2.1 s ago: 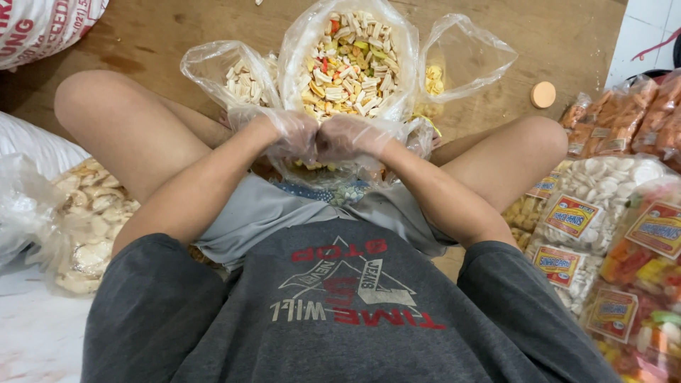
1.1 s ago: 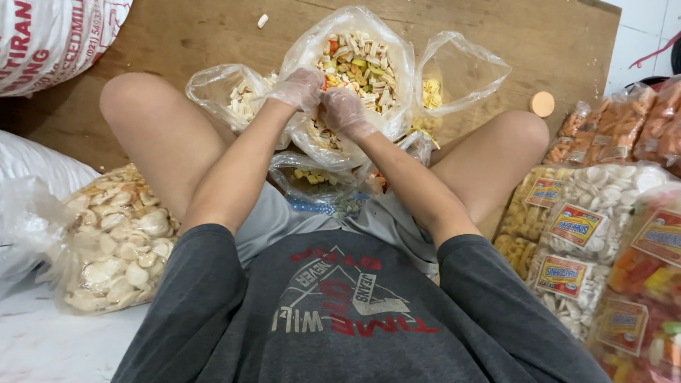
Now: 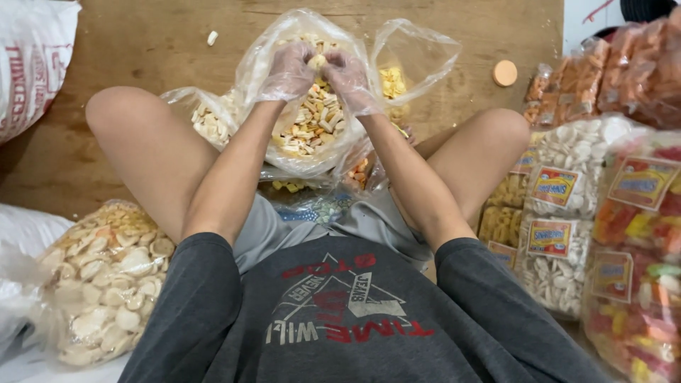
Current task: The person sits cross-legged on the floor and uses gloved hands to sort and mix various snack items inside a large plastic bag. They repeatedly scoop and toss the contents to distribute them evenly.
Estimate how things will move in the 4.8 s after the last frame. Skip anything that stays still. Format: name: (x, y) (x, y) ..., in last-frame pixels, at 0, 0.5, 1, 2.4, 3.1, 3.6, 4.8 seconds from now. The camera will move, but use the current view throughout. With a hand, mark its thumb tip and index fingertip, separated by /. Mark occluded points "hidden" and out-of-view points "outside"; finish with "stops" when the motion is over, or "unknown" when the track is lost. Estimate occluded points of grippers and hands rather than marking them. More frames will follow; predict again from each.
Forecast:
pale yellow snack piece: (317, 62) (386, 42) (430, 47) hidden hidden hidden hidden
left hand: (323, 71)/(321, 68) (381, 43)/(378, 54) (422, 44)/(429, 54) (278, 74)/(291, 81) (287, 89)/(283, 95) (288, 93)/(283, 97) (302, 66)/(302, 72)
right hand: (324, 70)/(321, 63) (384, 41)/(389, 49) (445, 48)/(440, 47) (331, 89)/(316, 90) (331, 81)/(339, 93) (322, 73)/(325, 84) (325, 58)/(322, 70)

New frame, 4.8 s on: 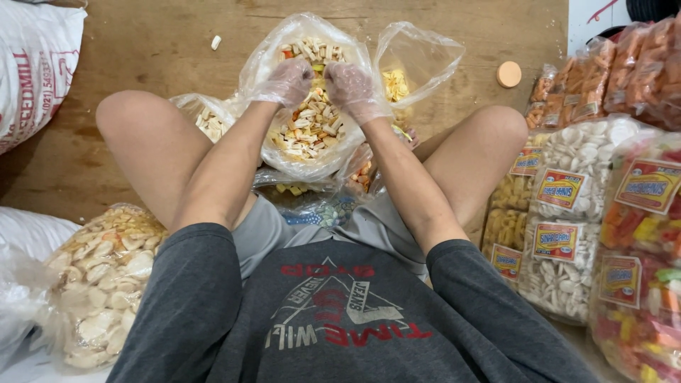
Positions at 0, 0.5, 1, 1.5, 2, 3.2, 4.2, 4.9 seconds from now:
yellow snack piece: (318, 69) (379, 56) hidden hidden hidden hidden hidden hidden
left hand: (307, 83)/(307, 89) (363, 55)/(369, 62) (417, 49)/(422, 59) (428, 48)/(431, 54) (393, 40)/(394, 49) (295, 120)/(293, 120) (278, 81)/(297, 79) (270, 77)/(268, 87)
right hand: (331, 75)/(327, 87) (401, 52)/(396, 57) (456, 57)/(451, 61) (454, 52)/(453, 59) (431, 49)/(427, 52) (326, 105)/(304, 90) (306, 78)/(302, 87) (282, 78)/(285, 80)

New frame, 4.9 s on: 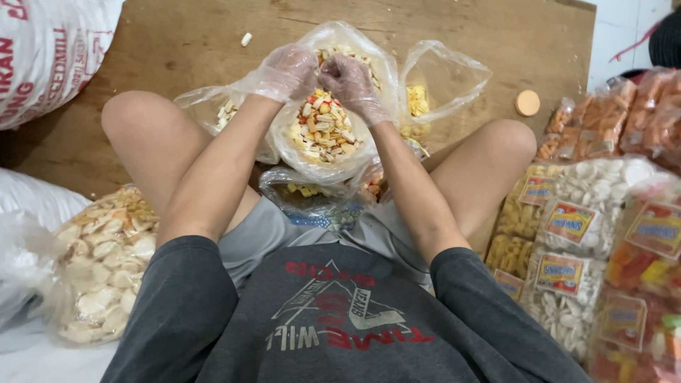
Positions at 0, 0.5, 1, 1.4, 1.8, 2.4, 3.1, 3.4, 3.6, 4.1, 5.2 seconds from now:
left hand: (307, 75)/(304, 84) (224, 97)/(221, 91) (201, 112)/(195, 95) (209, 105)/(202, 91) (259, 82)/(259, 95) (315, 110)/(313, 108) (320, 105)/(316, 114) (324, 107)/(320, 115) (328, 108)/(326, 110) (335, 100)/(335, 100) (313, 99)/(311, 100)
right hand: (320, 77)/(323, 78) (254, 90)/(250, 89) (220, 110)/(222, 115) (231, 104)/(224, 106) (281, 74)/(279, 73) (346, 92)/(342, 93) (330, 116)/(332, 116) (335, 118)/(338, 118) (345, 114)/(346, 116) (347, 106)/(351, 109) (312, 94)/(318, 94)

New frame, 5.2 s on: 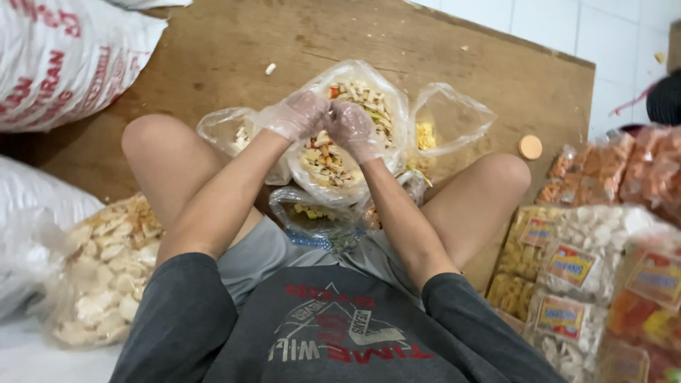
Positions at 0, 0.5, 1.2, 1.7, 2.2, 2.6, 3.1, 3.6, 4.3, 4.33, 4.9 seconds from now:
left hand: (322, 119)/(321, 121) (218, 100)/(207, 111) (200, 111)/(198, 113) (273, 104)/(266, 111) (326, 111)/(329, 116) (343, 121)/(339, 127) (344, 129)/(341, 134) (342, 130)/(339, 134) (315, 108)/(316, 112) (313, 106)/(314, 111) (241, 80)/(224, 86)
right hand: (322, 115)/(327, 115) (257, 111)/(262, 108) (235, 123)/(239, 114) (293, 95)/(295, 94) (352, 108)/(354, 109) (348, 136)/(350, 129) (345, 145)/(348, 144) (349, 145)/(352, 146) (334, 121)/(337, 121) (331, 120)/(335, 119) (270, 111)/(276, 106)

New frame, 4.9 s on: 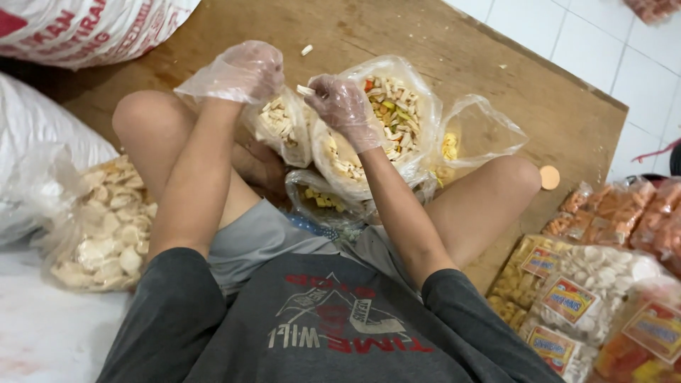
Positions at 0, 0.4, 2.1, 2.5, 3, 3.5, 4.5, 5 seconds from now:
white snack stick: (305, 91) (284, 102) hidden hidden hidden hidden hidden hidden
left hand: (282, 58)/(265, 61) (276, 70)/(271, 79) (346, 105)/(347, 111) (352, 125)/(344, 127) (354, 136)/(348, 136) (360, 123)/(354, 124) (362, 103)/(361, 107) (364, 104)/(366, 109)
right hand: (305, 95)/(311, 90) (284, 108)/(289, 100) (391, 101)/(390, 89) (403, 124)/(396, 118) (390, 142)/(388, 146) (386, 149)/(391, 151) (376, 129)/(375, 139) (399, 127)/(394, 136)

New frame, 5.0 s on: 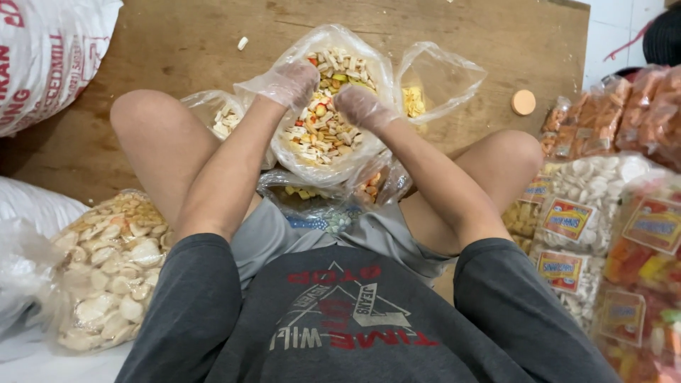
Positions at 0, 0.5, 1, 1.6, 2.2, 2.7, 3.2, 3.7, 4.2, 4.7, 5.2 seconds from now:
left hand: (304, 92)/(307, 96) (366, 76)/(378, 78) (450, 65)/(460, 70) (467, 70)/(474, 75) (409, 67)/(410, 75) (329, 116)/(327, 112) (323, 128)/(321, 137) (326, 121)/(322, 131) (324, 120)/(320, 134) (326, 122)/(322, 135) (327, 113)/(324, 118)
right hand: (348, 104)/(347, 114) (418, 71)/(411, 75) (482, 73)/(472, 75) (486, 75)/(478, 80) (457, 75)/(449, 85) (369, 101)/(368, 112) (357, 123)/(354, 131) (354, 125)/(354, 127) (351, 122)/(352, 123) (341, 121)/(349, 122) (336, 111)/(342, 115)

